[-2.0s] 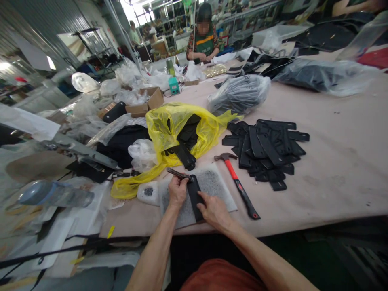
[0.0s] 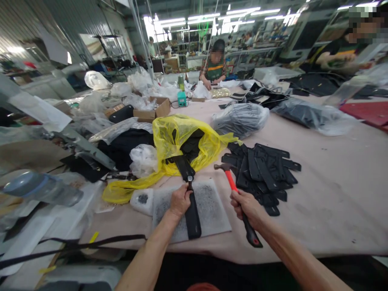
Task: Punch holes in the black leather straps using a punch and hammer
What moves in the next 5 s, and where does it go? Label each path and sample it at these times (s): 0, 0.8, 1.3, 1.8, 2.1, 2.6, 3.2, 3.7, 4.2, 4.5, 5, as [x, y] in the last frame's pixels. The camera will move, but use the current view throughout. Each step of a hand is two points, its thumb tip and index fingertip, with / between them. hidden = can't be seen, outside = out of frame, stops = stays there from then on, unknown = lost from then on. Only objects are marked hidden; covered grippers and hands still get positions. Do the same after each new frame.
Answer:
red and black claw hammer: [238, 198] [241, 169] [240, 187] [238, 198] stops
metal hole punch: [190, 184] [190, 183] [189, 182] [188, 182] [175, 174] [177, 182] [178, 181] [179, 182] [176, 184] [181, 190] [181, 189]
left hand: [189, 191]/[192, 186] [189, 190]/[192, 187] [189, 190]/[191, 186] [190, 189]/[191, 187] [182, 181]/[184, 183] [183, 191]/[184, 191] [182, 192]/[185, 191] [183, 192]/[185, 192] [184, 189]/[184, 187] [188, 192]/[190, 189] [188, 192]/[189, 188]
right hand: [232, 190]/[233, 196] [239, 178]/[245, 184] [238, 191]/[242, 199] [195, 210]/[193, 198] [192, 213]/[191, 199] [194, 193]/[191, 189] [193, 194]/[192, 195] [195, 205]/[195, 201] [191, 215]/[191, 198] stops

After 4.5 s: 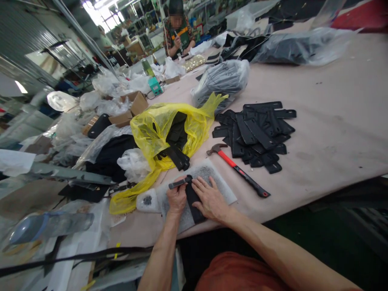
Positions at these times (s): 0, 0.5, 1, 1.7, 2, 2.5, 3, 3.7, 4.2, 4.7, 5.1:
red and black claw hammer: [238, 169] [238, 169] [238, 169] [238, 169] [238, 169] [230, 163] [228, 162] [228, 166] [231, 175] stops
metal hole punch: [178, 184] [177, 182] [178, 182] [180, 177] [183, 176] [185, 175] [186, 174] [184, 176] [182, 176] [169, 180] [168, 189]
left hand: [184, 182]/[186, 179] [185, 182]/[186, 178] [185, 182]/[187, 178] [185, 180]/[187, 178] [186, 182]/[188, 180] [186, 182]/[188, 178] [186, 182]/[187, 178] [186, 182]/[187, 179] [184, 182]/[187, 180] [176, 181]/[178, 181] [177, 190]/[178, 190]
right hand: [194, 203]/[191, 185] [194, 202]/[191, 184] [194, 201]/[191, 184] [199, 198]/[194, 185] [230, 172]/[232, 165] [221, 163]/[225, 169] [217, 171]/[221, 173] [218, 174]/[227, 178] [207, 186]/[204, 174] [195, 203]/[192, 188] [194, 188]/[192, 183]

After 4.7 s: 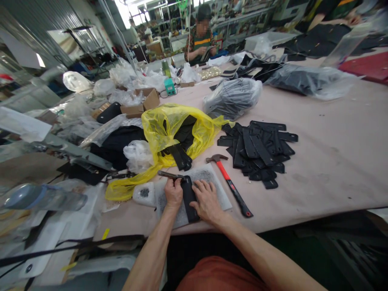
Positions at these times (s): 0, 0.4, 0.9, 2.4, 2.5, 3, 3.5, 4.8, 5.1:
metal hole punch: [170, 175] [168, 185] [160, 186] [157, 187] [155, 187] [156, 188] [156, 187] [163, 186] [163, 186]
left hand: [178, 178]/[179, 178] [177, 187]/[178, 187] [170, 187]/[171, 187] [165, 188]/[166, 187] [165, 187]/[167, 186] [166, 188]/[167, 187] [165, 188]/[167, 187] [173, 187]/[174, 188] [173, 188]/[174, 189]
right hand: [192, 202]/[191, 187] [193, 188]/[193, 183] [187, 185]/[184, 179] [181, 187]/[178, 190] [183, 187]/[180, 190] [180, 190]/[177, 191] [178, 192]/[175, 191] [258, 236]/[256, 228] [197, 215]/[189, 197]

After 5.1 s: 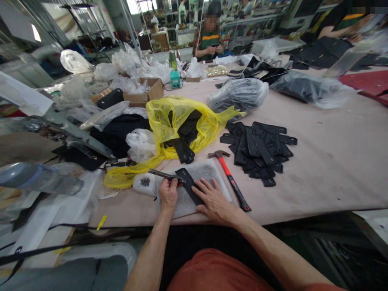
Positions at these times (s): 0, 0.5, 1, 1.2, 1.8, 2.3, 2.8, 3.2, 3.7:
metal hole punch: [166, 175] [170, 171] [177, 173] [177, 172] [177, 172] [180, 173] [186, 173] [189, 171] [190, 173]
black leather strap: [190, 187] [186, 172] [186, 169] stops
left hand: [176, 178]/[176, 179] [179, 177]/[179, 175] [185, 177]/[188, 176] [186, 177]/[188, 175] [187, 176]/[189, 175] [188, 177]/[190, 175] [190, 179]/[193, 175] stops
right hand: [198, 206]/[191, 188] [190, 188]/[189, 175] [195, 185]/[192, 175] [194, 184]/[193, 174] [195, 183]/[195, 174] [195, 182]/[195, 174] [219, 175]/[220, 168] [226, 179]/[229, 179] [231, 175]/[238, 181]

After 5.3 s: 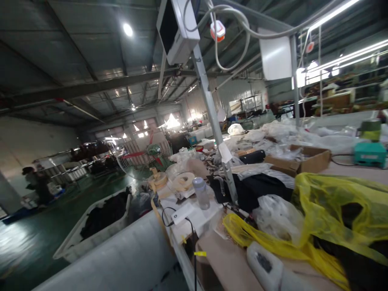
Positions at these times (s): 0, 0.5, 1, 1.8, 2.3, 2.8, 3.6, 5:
metal hole punch: hidden outside [336, 290] outside outside outside [331, 288] outside

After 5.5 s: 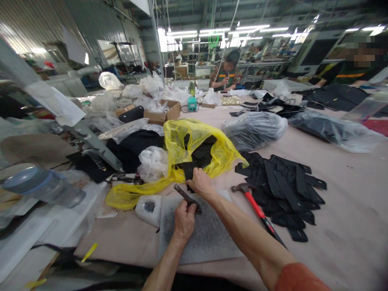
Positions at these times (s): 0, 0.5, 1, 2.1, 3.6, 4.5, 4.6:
red and black claw hammer: [263, 217] [263, 217] [263, 217] [263, 217] [280, 202] [347, 172] [318, 197]
metal hole punch: [187, 198] [189, 197] [181, 198] [193, 195] [204, 197] stops
black leather strap: [190, 176] [191, 176] [212, 214] [208, 229] [208, 233] stops
left hand: [193, 205]/[195, 205] [193, 204]/[195, 205] [190, 203]/[191, 204] [201, 201]/[202, 199] [203, 203]/[206, 201] stops
right hand: [189, 181]/[194, 174] [194, 175]/[193, 174] [219, 215]/[214, 201] [213, 233]/[209, 217] [280, 202]/[279, 212] [328, 196]/[320, 204] [304, 207]/[304, 216]

